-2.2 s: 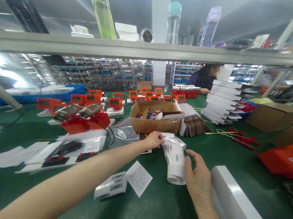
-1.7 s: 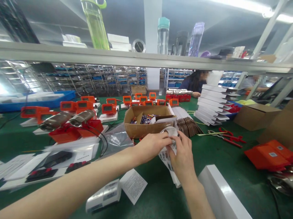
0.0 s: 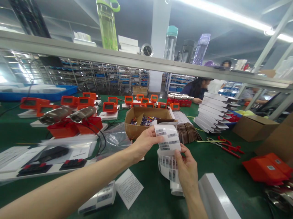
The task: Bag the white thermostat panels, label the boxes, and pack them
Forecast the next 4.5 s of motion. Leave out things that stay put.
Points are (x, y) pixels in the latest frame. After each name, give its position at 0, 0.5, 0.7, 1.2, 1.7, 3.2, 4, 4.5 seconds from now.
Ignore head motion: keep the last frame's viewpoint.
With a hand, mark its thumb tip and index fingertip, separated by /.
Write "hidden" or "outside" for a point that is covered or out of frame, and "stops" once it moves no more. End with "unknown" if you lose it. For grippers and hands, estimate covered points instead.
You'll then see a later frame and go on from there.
long roll of barcode labels: (169, 155) (169, 155) (166, 157) (165, 159) (166, 161) (167, 176) stops
left hand: (166, 139)/(167, 130) (164, 133)/(164, 136) (167, 139)/(165, 144) (170, 143)/(170, 148) (169, 140)/(166, 150) (132, 83)/(136, 86) unknown
right hand: (177, 151)/(175, 150) (179, 150)/(183, 144) (177, 147)/(178, 141) (172, 146)/(172, 144) (172, 148)/(174, 147) (177, 151)/(180, 151) unknown

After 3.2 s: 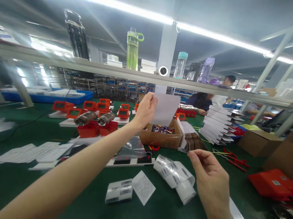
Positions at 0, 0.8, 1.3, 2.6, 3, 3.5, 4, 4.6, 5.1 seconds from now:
small barcode sticker: (187, 153) outside hidden hidden hidden outside hidden hidden hidden
white cardboard product box: (165, 109) hidden hidden hidden hidden outside hidden hidden hidden
left hand: (156, 98)/(158, 100) outside unknown
right hand: (191, 153)/(191, 154) outside unknown

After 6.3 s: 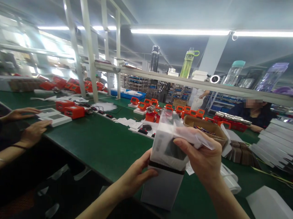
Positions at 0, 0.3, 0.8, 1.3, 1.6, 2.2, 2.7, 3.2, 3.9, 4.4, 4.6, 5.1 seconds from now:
white cardboard product box: (163, 186) (164, 189) (167, 192) (166, 191) (164, 179) (167, 181) (169, 180) (168, 180) (168, 182) (167, 184) stops
bagged white thermostat panel: (170, 148) (171, 154) (174, 150) (173, 158) (162, 166) (162, 169) (169, 166) hidden hidden hidden hidden hidden
left hand: (158, 173)/(161, 151) (162, 174)/(165, 152) (162, 174)/(163, 161) (162, 174)/(164, 149) (161, 174)/(159, 145) (159, 173)/(159, 156) (158, 171)/(159, 155) (160, 171)/(166, 173) (160, 175)/(159, 153) (162, 164)/(163, 161) (162, 164)/(163, 162) (160, 168)/(163, 166)
right hand: (175, 140)/(178, 134) (172, 142)/(174, 134) (185, 140)/(188, 134) (178, 152)/(177, 147) (168, 177)/(176, 178) (174, 168)/(174, 172) (184, 153)/(175, 151) (171, 171)/(164, 157) (175, 175)/(165, 164) (174, 171)/(168, 162) (173, 169)/(165, 162) (174, 175)/(165, 166)

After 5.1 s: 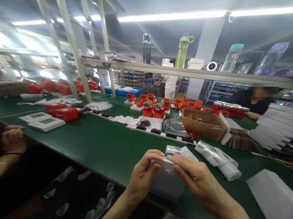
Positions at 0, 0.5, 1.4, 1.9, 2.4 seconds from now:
white cardboard product box: (166, 180) (167, 178) (286, 161) outside outside
white cardboard product box: (271, 195) (271, 195) (271, 195) (271, 195) outside
right hand: (173, 171)/(164, 162) (174, 171)/(165, 160) outside outside outside

